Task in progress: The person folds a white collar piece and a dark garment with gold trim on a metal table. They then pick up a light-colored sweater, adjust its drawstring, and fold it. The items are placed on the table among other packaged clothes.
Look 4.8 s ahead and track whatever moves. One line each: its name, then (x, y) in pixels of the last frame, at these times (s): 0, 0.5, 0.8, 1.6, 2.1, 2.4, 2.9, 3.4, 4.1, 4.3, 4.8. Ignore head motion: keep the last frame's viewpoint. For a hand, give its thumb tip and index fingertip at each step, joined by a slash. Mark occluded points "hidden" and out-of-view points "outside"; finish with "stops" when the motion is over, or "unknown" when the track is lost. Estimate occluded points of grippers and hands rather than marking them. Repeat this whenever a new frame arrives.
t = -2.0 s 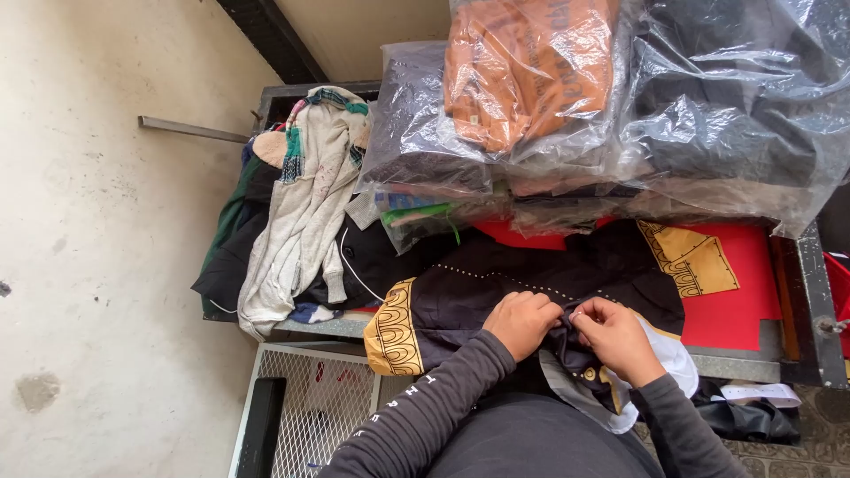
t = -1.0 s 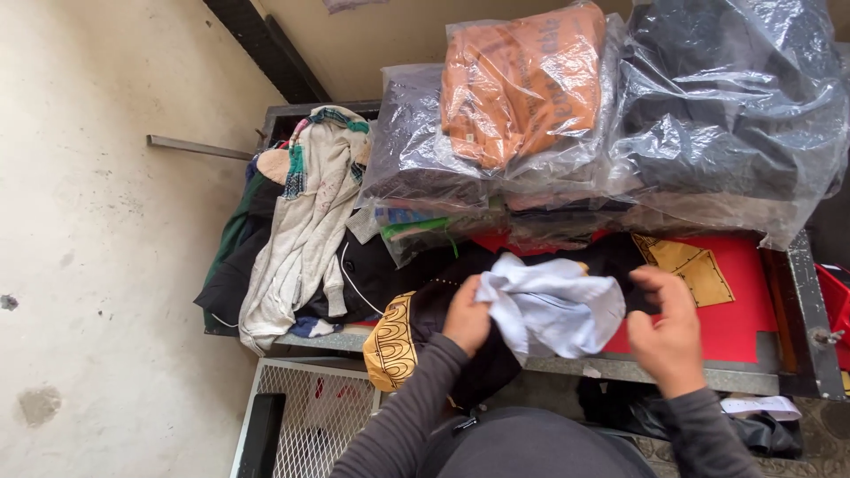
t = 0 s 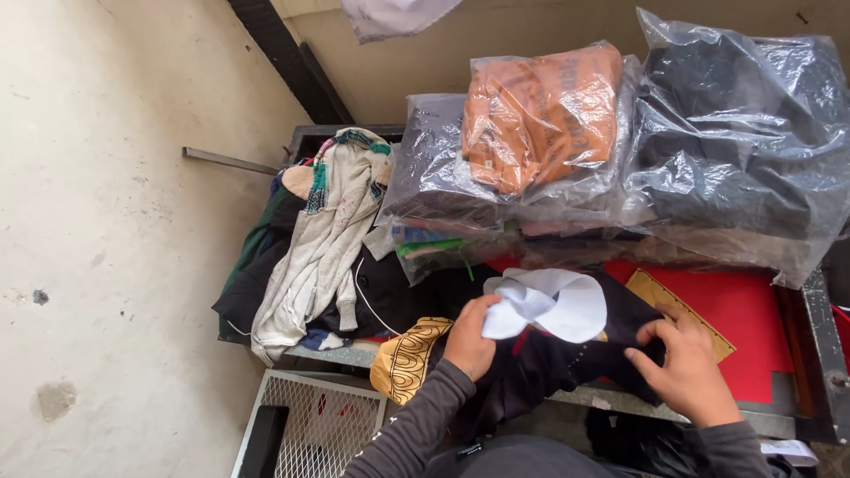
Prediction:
dark garment with gold trim and white collar: (547, 345) (550, 355) (551, 360) (550, 367) (524, 351) (516, 348) (551, 380) (574, 350) (558, 346) (561, 351) (555, 376)
left hand: (486, 331)/(500, 299) (551, 357)/(549, 362) (518, 349)/(485, 325) (519, 353)/(505, 287) (481, 316)/(458, 263) (453, 322)/(453, 280) (483, 303)/(509, 307) (437, 368)/(426, 360) (468, 343)/(470, 290) (472, 330)/(473, 304) (466, 320)/(461, 325)
right hand: (631, 354)/(641, 347) (571, 308)/(567, 299) (587, 296)/(586, 296) (610, 315)/(606, 310) (610, 335)/(614, 326) (644, 411)/(607, 404) (573, 308)/(587, 344) (697, 315)/(696, 315) (664, 383)/(682, 384) (685, 338)/(705, 337) (668, 319)/(677, 320)

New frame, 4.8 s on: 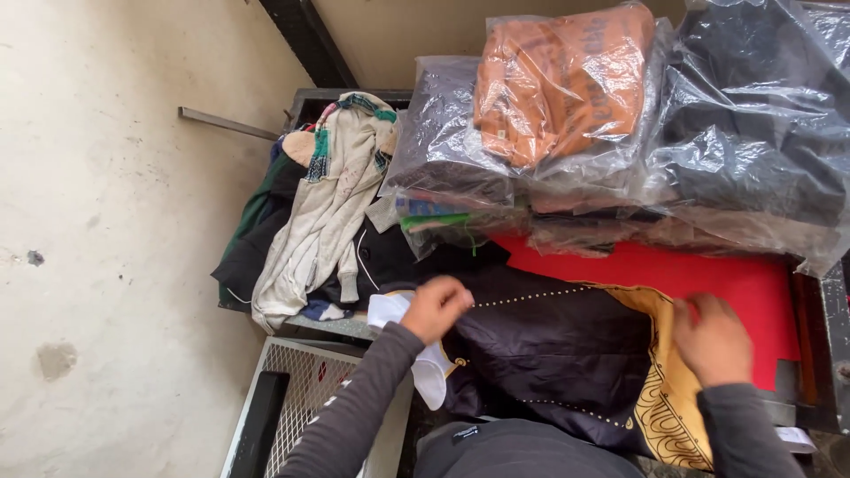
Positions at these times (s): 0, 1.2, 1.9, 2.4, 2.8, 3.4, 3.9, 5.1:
dark garment with gold trim and white collar: (558, 356) (559, 346) (564, 344) (578, 315) (578, 314) (581, 306) (578, 310) (595, 308)
left hand: (469, 297)/(464, 302) (472, 318)/(462, 298) (464, 326)/(428, 294) (487, 275)/(488, 238) (466, 358)/(452, 293) (473, 293)/(476, 278) (437, 318)/(438, 309) (415, 354)/(435, 330)
right hand: (678, 303)/(687, 304) (584, 274)/(591, 262) (638, 304)/(637, 290) (688, 284)/(730, 245) (628, 301)/(668, 266) (622, 336)/(650, 307) (614, 360)/(642, 332) (750, 409)/(753, 401)

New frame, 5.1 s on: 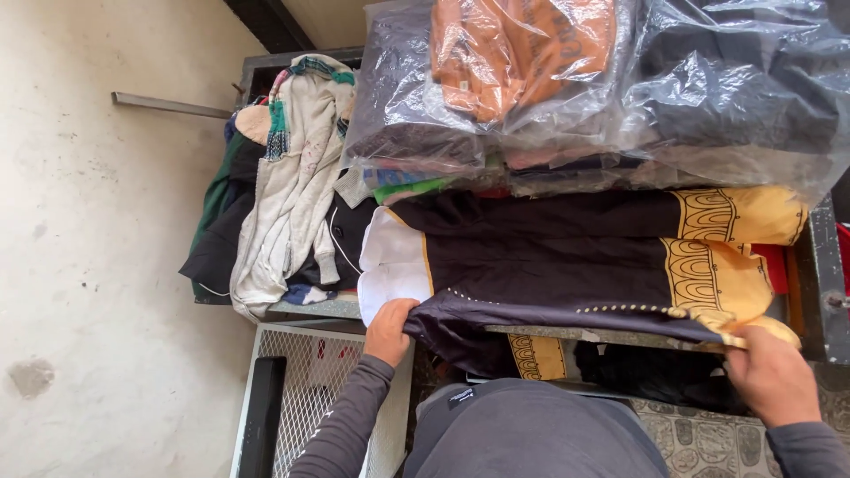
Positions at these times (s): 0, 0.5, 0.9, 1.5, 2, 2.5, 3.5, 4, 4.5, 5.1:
dark garment with gold trim and white collar: (578, 266) (577, 261) (574, 273) (569, 269) (560, 271) (557, 264) (566, 267) (566, 277) stops
left hand: (399, 331)/(417, 305) (404, 341)/(422, 320) (402, 311)/(418, 309) (410, 278)/(419, 271) (416, 299)/(409, 304) (422, 321)/(412, 276) (405, 322)/(426, 309) (446, 249)/(442, 217) (427, 209)/(421, 201) (419, 222)/(417, 213)
right hand: (736, 349)/(739, 341) (738, 358)/(712, 327) (781, 358)/(766, 335) (522, 377)/(526, 377) (617, 220)/(588, 195) (672, 249)/(663, 250) (655, 337)/(653, 322) (668, 257)/(657, 227) (744, 246)/(735, 229) (736, 298)/(739, 285)

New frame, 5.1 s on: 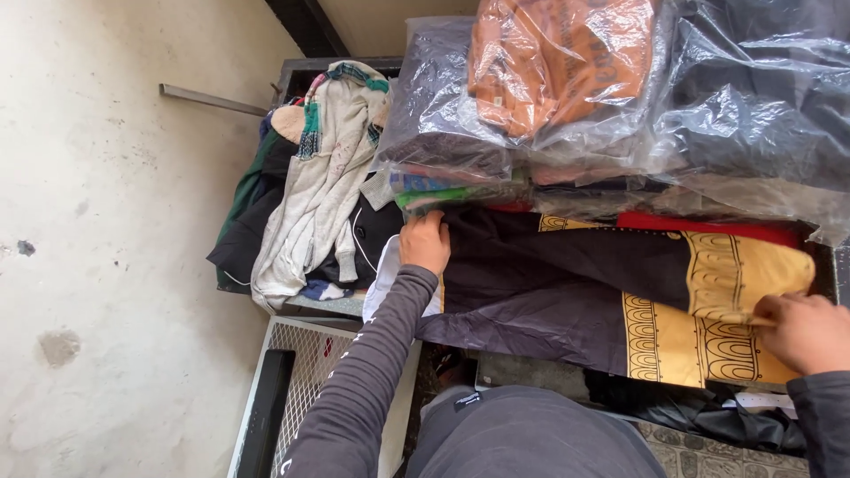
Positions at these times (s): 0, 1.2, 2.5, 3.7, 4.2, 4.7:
left hand: (443, 226)/(441, 217) (498, 220)/(489, 205) (449, 265)/(448, 239) (460, 273)/(458, 254) (494, 320)/(473, 273) (472, 290)/(466, 262)
right hand: (755, 327)/(759, 315) (592, 289)/(598, 269) (622, 360)/(597, 347) (656, 259)/(711, 243) (728, 291)/(797, 303) (744, 291)/(788, 287)

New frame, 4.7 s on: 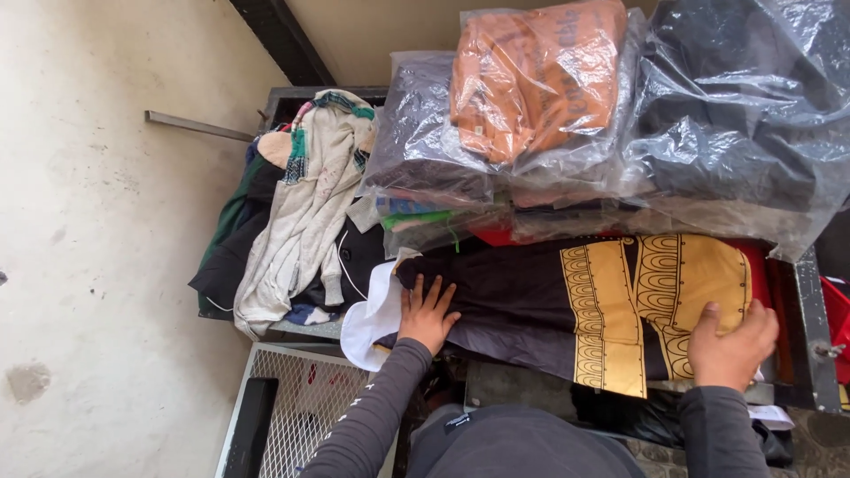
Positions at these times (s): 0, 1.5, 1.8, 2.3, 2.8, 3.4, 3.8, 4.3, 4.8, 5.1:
dark garment with gold trim and white collar: (558, 308) (556, 313) (558, 313) (556, 309) (577, 314) (548, 308) stops
left hand: (459, 313)/(452, 284) (500, 312)/(502, 307) (518, 343)/(507, 306) (501, 324)/(495, 296) (562, 329)/(555, 297) (446, 328)/(401, 300) (427, 313)/(409, 304) (437, 292)/(431, 278) (456, 277)/(420, 251) (455, 272)/(424, 247)
right hand: (715, 307)/(755, 302) (634, 299)/(639, 294) (648, 296)/(657, 296) (692, 294)/(785, 332) (693, 302)/(723, 281) (615, 352)/(622, 331) (538, 359)/(570, 315) (447, 389)/(451, 332) (455, 363)/(441, 352) (439, 369)/(406, 369)

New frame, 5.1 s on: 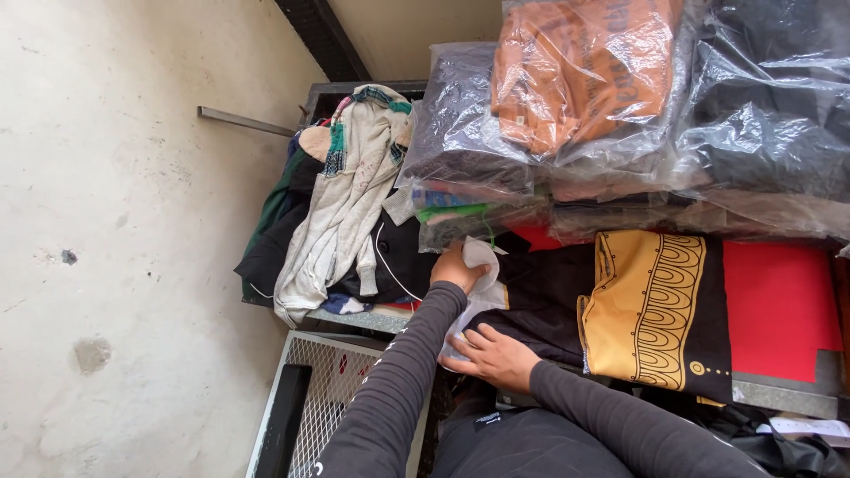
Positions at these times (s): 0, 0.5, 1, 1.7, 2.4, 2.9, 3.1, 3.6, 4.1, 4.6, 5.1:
dark garment with gold trim and white collar: (591, 308) (602, 309) (701, 327) (602, 322) (609, 306) (604, 301) (615, 296) (646, 297) (723, 317) (708, 308) (708, 308)
light gray hooded sweater with teal trim: (343, 202) (343, 202) (343, 202) (343, 202) (343, 202) (343, 202) (343, 202) (343, 202) (343, 202) (350, 218) (394, 270)
left hand: (491, 265)/(460, 239) (498, 257)/(486, 250) (630, 290)/(634, 253) (541, 322)/(530, 322) (539, 294)/(532, 293) (546, 250)/(530, 248) (549, 256)/(527, 255) (541, 307)/(530, 287) (384, 261)/(368, 250) (436, 274)/(439, 284) (445, 308)/(453, 301)
right hand: (473, 360)/(440, 358) (554, 365)/(531, 337) (753, 369)/(781, 385) (630, 327)/(648, 350) (658, 302)/(676, 308) (654, 293)/(693, 271) (633, 293)/(672, 264) (613, 313)/(641, 276) (667, 331)/(686, 293) (578, 319)/(571, 313) (567, 313)/(541, 297)

